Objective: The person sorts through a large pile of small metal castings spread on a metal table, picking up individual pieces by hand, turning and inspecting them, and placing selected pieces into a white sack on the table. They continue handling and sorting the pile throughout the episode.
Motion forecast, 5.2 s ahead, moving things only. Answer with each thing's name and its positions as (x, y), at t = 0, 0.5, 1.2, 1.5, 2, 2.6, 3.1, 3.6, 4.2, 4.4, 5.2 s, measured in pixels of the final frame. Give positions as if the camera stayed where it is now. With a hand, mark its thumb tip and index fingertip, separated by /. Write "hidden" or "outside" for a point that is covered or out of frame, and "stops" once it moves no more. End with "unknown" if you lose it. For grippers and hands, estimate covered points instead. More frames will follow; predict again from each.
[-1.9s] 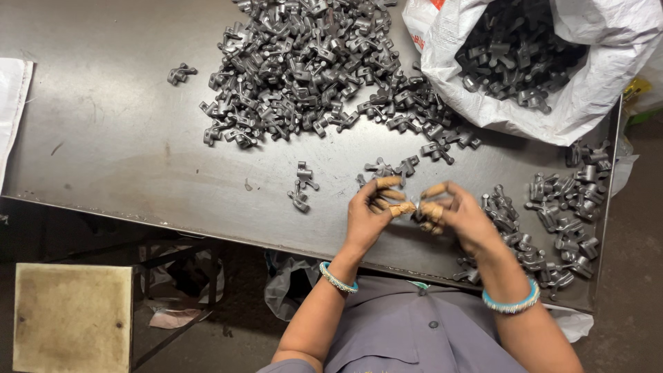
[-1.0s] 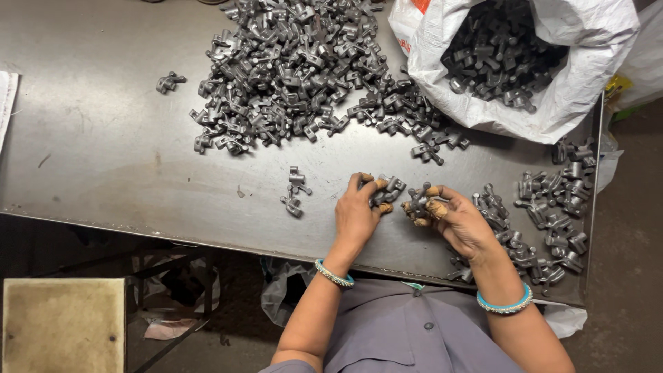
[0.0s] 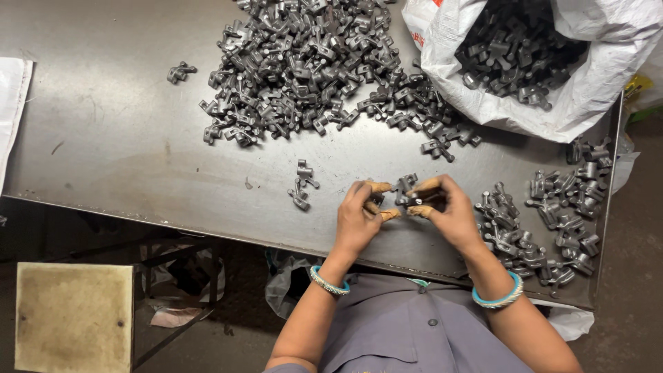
small metal casting: (407, 201) (437, 191) hidden hidden hidden hidden hidden hidden hidden hidden hidden
small metal casting: (407, 182) (407, 182) (419, 196) (424, 201) hidden hidden hidden hidden hidden hidden hidden
small metal casting: hidden (374, 198) (386, 197) (396, 196) (397, 192) (425, 200) hidden hidden hidden hidden hidden
small bunch of metal castings: (302, 184) (302, 184) (302, 184) (302, 184) (307, 183) (368, 189) (394, 196) (388, 200) (402, 213) (407, 214) (417, 212)
left hand: (379, 209)/(375, 186) (392, 203)/(386, 186) (391, 216)/(387, 184) (387, 208)/(368, 172) (318, 214)/(301, 160) (375, 218)/(364, 172) (390, 220)/(388, 176) (389, 222)/(387, 179) (405, 223)/(395, 196) (411, 223)/(399, 195) (407, 222)/(406, 191)
right hand: (415, 208)/(420, 188) (449, 188)/(450, 158) (430, 201)/(426, 188) (440, 201)/(424, 195) (389, 212)/(409, 182) (437, 203)/(432, 198) (418, 195)/(418, 162) (424, 213)/(428, 191) (457, 205)/(435, 202) (438, 213)/(430, 204) (431, 226)/(433, 205)

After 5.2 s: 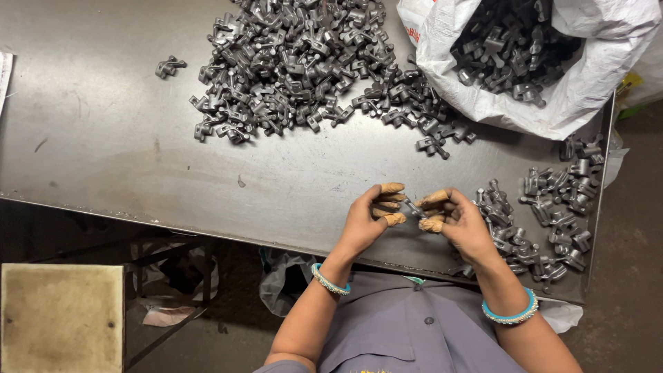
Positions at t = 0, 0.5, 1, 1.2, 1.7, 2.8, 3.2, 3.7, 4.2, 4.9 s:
small bunch of metal castings: (412, 209) (441, 186) hidden hidden hidden hidden hidden hidden hidden hidden
heap of metal castings: hidden hidden (265, 110) (261, 105) (313, 145) (367, 178) (374, 165) stops
small metal casting: hidden hidden hidden hidden hidden hidden (418, 208) (436, 213) (427, 220) hidden
left hand: (402, 219)/(400, 188) (399, 207)/(390, 184) (260, 96)/(208, 70) (272, 96)/(228, 68) (326, 144)/(296, 112) (377, 224)/(340, 185) (391, 207)/(353, 172) (373, 199)/(355, 172) (405, 209)/(410, 211) (398, 210)/(392, 200)
right hand: (426, 223)/(428, 202) (451, 188)/(449, 164) (318, 138)/(318, 99) (293, 119)/(282, 63) (337, 168)/(330, 128) (397, 192)/(386, 171) (421, 218)/(411, 189) (448, 221)/(444, 202) (449, 222)/(439, 216) (421, 218)/(434, 198)

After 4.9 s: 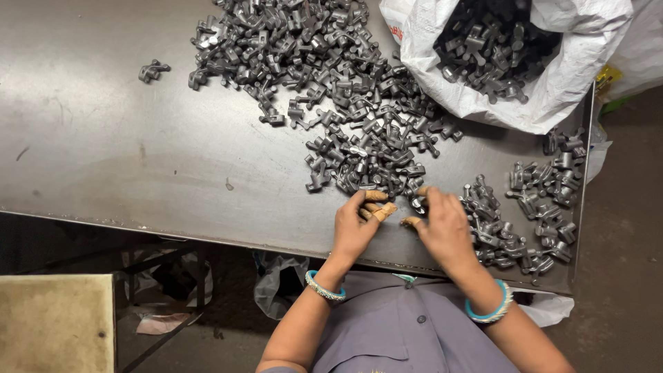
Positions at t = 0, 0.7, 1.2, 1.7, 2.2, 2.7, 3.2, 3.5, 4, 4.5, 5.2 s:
white woven sack of castings: (508, 54) (508, 54) (508, 54) (508, 54) (508, 54) (508, 54) (508, 54) (508, 54) (490, 40) (493, 43) outside
small metal casting: hidden hidden hidden hidden hidden (419, 181) (425, 202) (433, 187) hidden hidden hidden
left hand: (388, 209)/(382, 199) (400, 215)/(400, 207) (393, 208)/(392, 194) (397, 213)/(392, 184) (395, 215)/(398, 204) (392, 211)/(386, 195) (397, 211)/(397, 185) (401, 203)/(400, 182) (431, 71)/(390, 36) (434, 20)/(412, 27) outside
right hand: (411, 216)/(423, 195) (424, 220)/(421, 212) (412, 180)/(422, 157) (439, 212)/(452, 201) (428, 216)/(429, 206) (410, 194)/(424, 163) (427, 217)/(439, 193) (442, 195)/(435, 178) (531, 102)/(592, 87) (526, 86)/(517, 88) (586, 48)/(595, 32)

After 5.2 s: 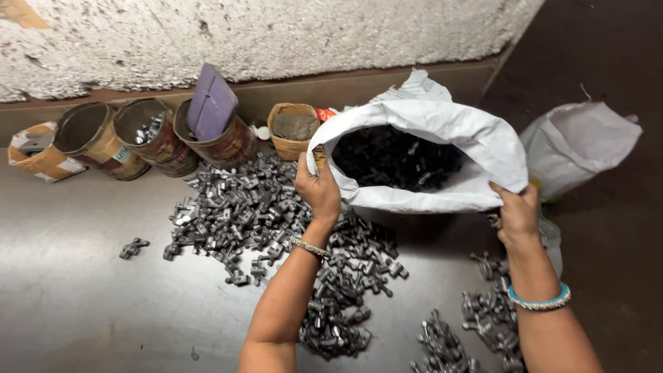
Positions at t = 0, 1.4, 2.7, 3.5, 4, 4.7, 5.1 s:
white woven sack of castings: (414, 155) (397, 209) stops
small metal casting: hidden hidden hidden (383, 365) (404, 309) hidden hidden
small metal casting: hidden hidden hidden hidden (372, 357) (389, 351) (387, 348)
left hand: (319, 146)/(321, 152) (361, 372)/(330, 308) (345, 349)/(331, 320) (358, 353)/(353, 327) (381, 372)/(358, 356) (376, 365)/(375, 346) (374, 362)/(374, 349)
right hand: (490, 180)/(492, 168) (389, 310)/(381, 288) (384, 330)/(381, 300) outside/(390, 355) (393, 325)/(394, 290) (405, 353)/(401, 338) (402, 351)/(401, 338)

